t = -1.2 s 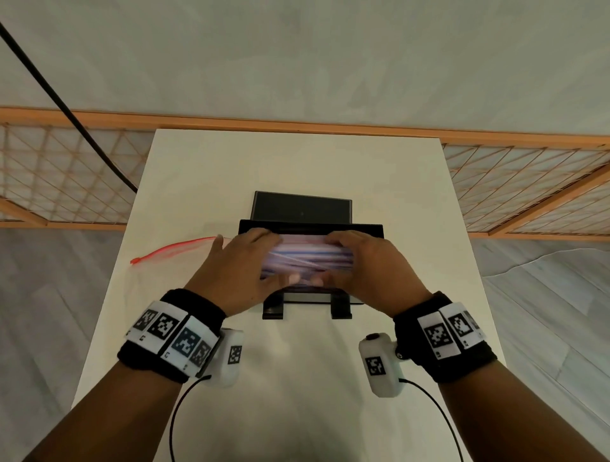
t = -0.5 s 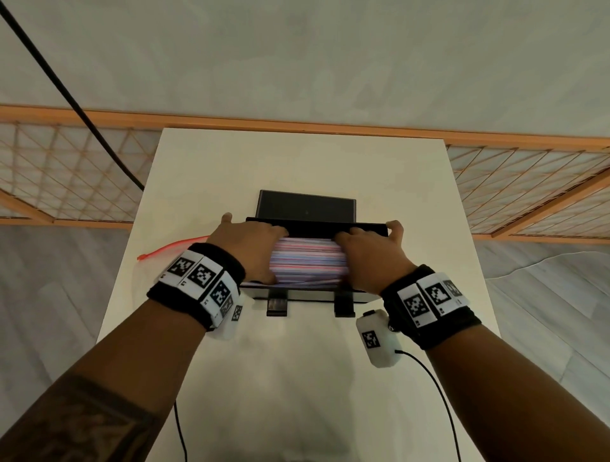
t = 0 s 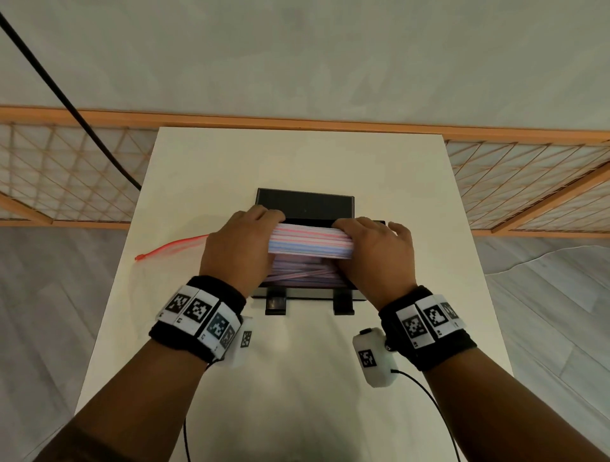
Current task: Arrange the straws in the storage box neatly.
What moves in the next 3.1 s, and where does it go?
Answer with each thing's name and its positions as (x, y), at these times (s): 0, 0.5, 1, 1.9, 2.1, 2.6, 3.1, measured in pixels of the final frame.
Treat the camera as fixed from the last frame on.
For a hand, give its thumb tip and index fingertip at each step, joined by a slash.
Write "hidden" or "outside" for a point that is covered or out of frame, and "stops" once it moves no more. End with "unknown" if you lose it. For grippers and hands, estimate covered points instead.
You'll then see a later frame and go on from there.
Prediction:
left hand: (269, 254)/(281, 220) (280, 266)/(281, 243) (273, 260)/(281, 229) (291, 265)/(274, 232) (283, 249)/(278, 225) (227, 218)/(249, 205) (224, 221)/(241, 207)
right hand: (327, 257)/(335, 231) (339, 258)/(338, 230) (346, 264)/(334, 232) (333, 268)/(352, 239) (344, 254)/(349, 238) (390, 232)/(379, 215) (392, 232)/(385, 214)

